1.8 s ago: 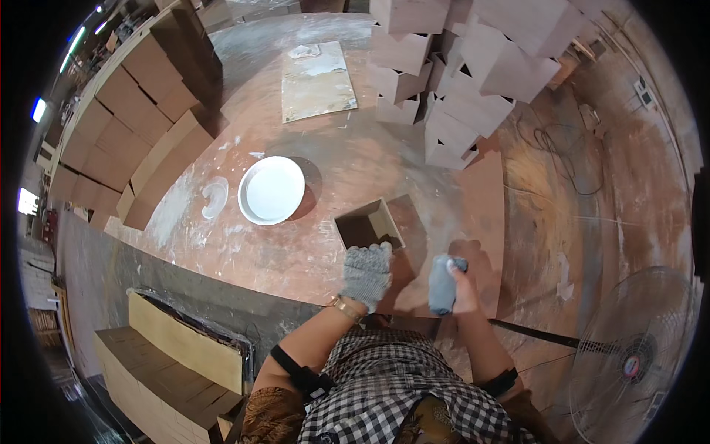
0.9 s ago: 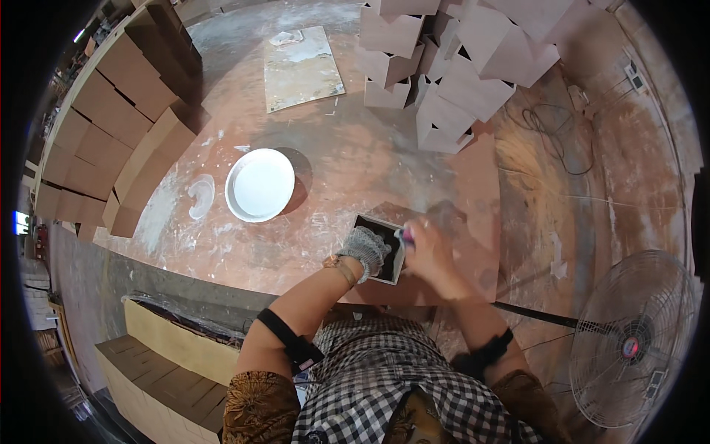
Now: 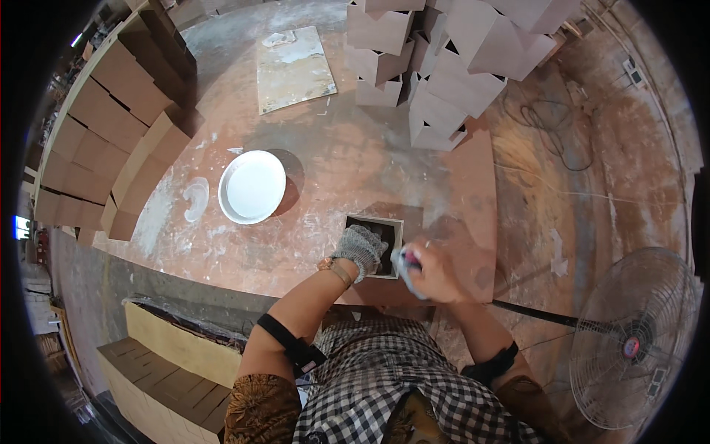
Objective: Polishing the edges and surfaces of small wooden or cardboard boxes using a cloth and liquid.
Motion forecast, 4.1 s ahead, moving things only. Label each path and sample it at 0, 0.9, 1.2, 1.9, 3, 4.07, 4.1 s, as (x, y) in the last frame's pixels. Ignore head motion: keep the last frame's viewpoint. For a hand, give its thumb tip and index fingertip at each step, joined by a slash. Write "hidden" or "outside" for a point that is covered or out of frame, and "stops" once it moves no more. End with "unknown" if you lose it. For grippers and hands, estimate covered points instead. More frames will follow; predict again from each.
small open wooden box: (374, 245) (365, 244) (311, 251) (264, 260) (271, 260) (335, 230) (334, 232)
blue-grey polishing cloth: (407, 270) (445, 279) (409, 271) (285, 196) (312, 208) (338, 204) (338, 205)
left hand: (376, 266)/(377, 249) (379, 254)/(381, 231) (326, 268)/(313, 241) (272, 268)/(263, 251) (282, 267)/(273, 245) (351, 240)/(339, 219) (351, 239)/(338, 219)
right hand: (407, 268)/(407, 256) (456, 268)/(443, 260) (419, 257)/(405, 251) (276, 185)/(276, 169) (307, 194)/(306, 181) (351, 210)/(343, 203) (353, 206)/(344, 199)

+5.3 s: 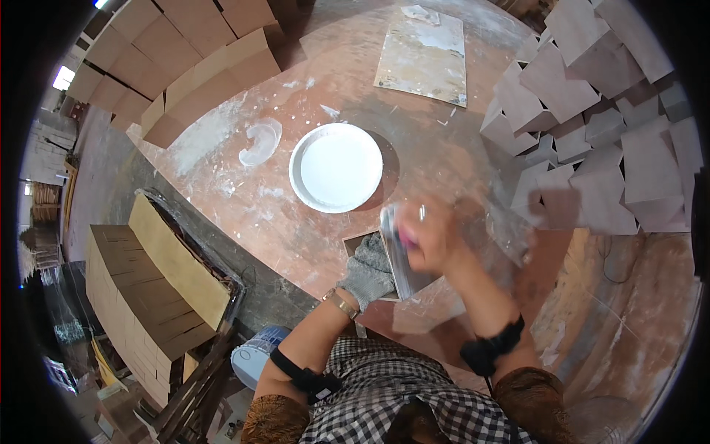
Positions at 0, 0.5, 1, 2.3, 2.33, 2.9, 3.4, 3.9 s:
blue-grey polishing cloth: (394, 231) (386, 302) (402, 301) (389, 236) (393, 250) (398, 296) (391, 305) (385, 318)
right hand: (399, 252)/(399, 242) (400, 307)/(396, 295) (414, 301)/(404, 291) (400, 252)/(398, 241) (399, 264)/(400, 252) (412, 294)/(409, 287) (402, 305)/(397, 299) (401, 326)/(394, 316)

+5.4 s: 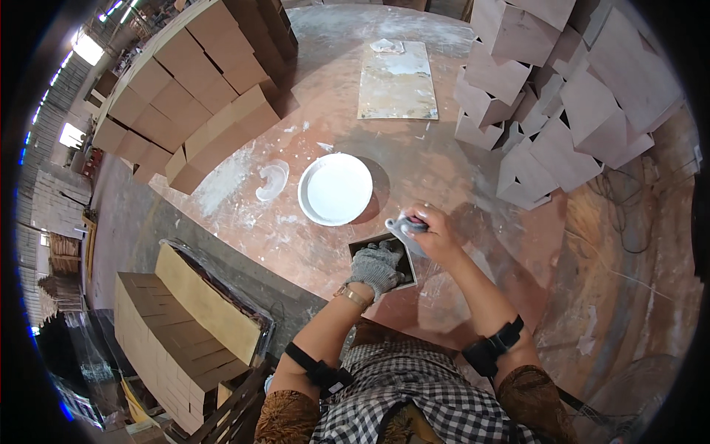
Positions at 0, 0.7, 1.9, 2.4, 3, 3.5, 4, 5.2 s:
small open wooden box: (390, 258) (383, 261) (379, 279) (381, 278) (380, 280) (378, 279) (371, 278) (380, 301)
blue-grey polishing cloth: (406, 231) (452, 307) (391, 343) (410, 264) (383, 258) (432, 291) (432, 259) (394, 295)
left hand: (397, 273)/(396, 256) (398, 273)/(394, 253) (377, 295)/(377, 270) (378, 296)/(377, 266) (384, 296)/(381, 268) (380, 295)/(375, 268) (371, 299)/(370, 274) (383, 313)/(388, 292)
right hand: (409, 231)/(410, 220) (448, 309)/(445, 297) (392, 341)/(393, 335) (411, 267)/(410, 255) (388, 267)/(390, 261) (435, 296)/(433, 284) (441, 254)/(441, 240) (397, 290)/(398, 281)

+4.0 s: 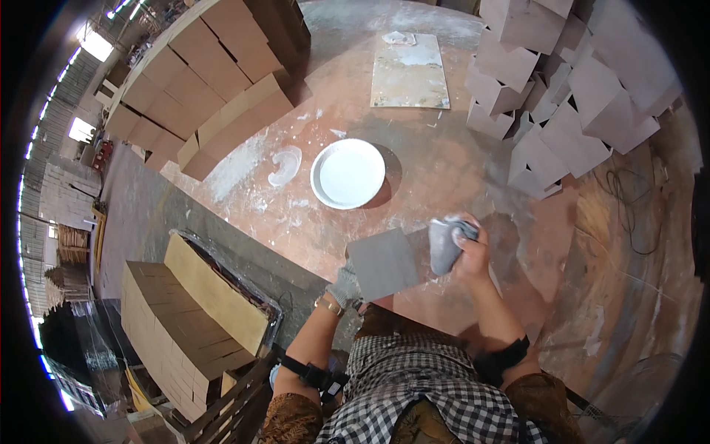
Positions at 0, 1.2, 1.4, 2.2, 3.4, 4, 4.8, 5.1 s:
small open wooden box: (383, 264) (392, 287) (400, 300) (416, 275) (410, 272) (411, 271) (410, 277) (413, 271)
blue-grey polishing cloth: (446, 243) (407, 278) (416, 228) (424, 239) (454, 260) (442, 323) (476, 287) (445, 287)
left hand: (382, 285)/(382, 260) (394, 299)/(400, 278) (402, 307)/(408, 282) (420, 276)/(424, 252) (411, 282)/(415, 258) (412, 278)/(411, 252) (407, 281)/(412, 266) (415, 278)/(414, 262)
right hand: (455, 237)/(455, 223) (410, 273)/(410, 263) (415, 225)/(417, 219) (422, 240)/(431, 231) (446, 268)/(458, 262) (439, 329)/(444, 320) (484, 274)/(481, 272) (445, 292)/(452, 289)

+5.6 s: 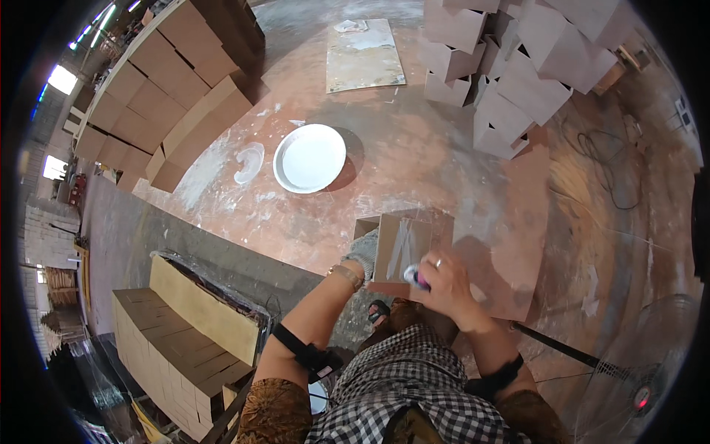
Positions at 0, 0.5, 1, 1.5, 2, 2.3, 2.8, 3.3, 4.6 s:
small open wooden box: (394, 250) (397, 250) (395, 251) (391, 255) (399, 249) (399, 249) (398, 245) (396, 273) (392, 256)
blue-grey polishing cloth: (415, 276) (424, 277) (429, 213) (417, 242) (395, 294) (389, 286) (380, 283) (383, 228) (414, 215)
left hand: (400, 252)/(398, 239) (395, 256)/(395, 242) (393, 259)/(393, 246) (401, 256)/(399, 243) (401, 259)/(398, 244) (399, 254)/(402, 240) (401, 256)/(404, 245) (393, 239)/(398, 232) (400, 254)/(395, 239)
right hand: (418, 276)/(425, 269) (423, 276)/(430, 268) (431, 224)/(436, 218) (422, 254)/(423, 249) (406, 279)/(405, 275) (397, 284)/(397, 281) (391, 284)/(394, 279) (386, 230)/(389, 219) (420, 215)/(428, 208)

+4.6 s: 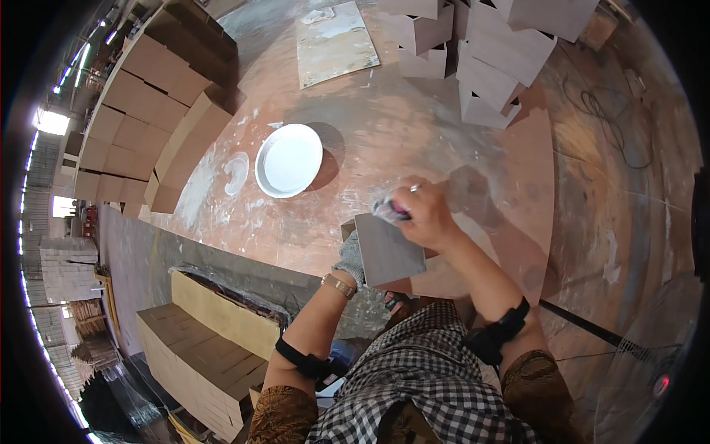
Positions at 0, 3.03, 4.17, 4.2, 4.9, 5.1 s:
small open wooden box: (386, 249) hidden (379, 220) stops
blue-grey polishing cloth: (389, 210) (477, 267) (398, 226) (402, 236) (400, 207) (391, 207)
right hand: (397, 209)/(403, 201) (493, 240)/(480, 239) (412, 220)/(398, 211) (416, 231)/(402, 222) (399, 210)/(408, 204) (387, 202)/(395, 197)

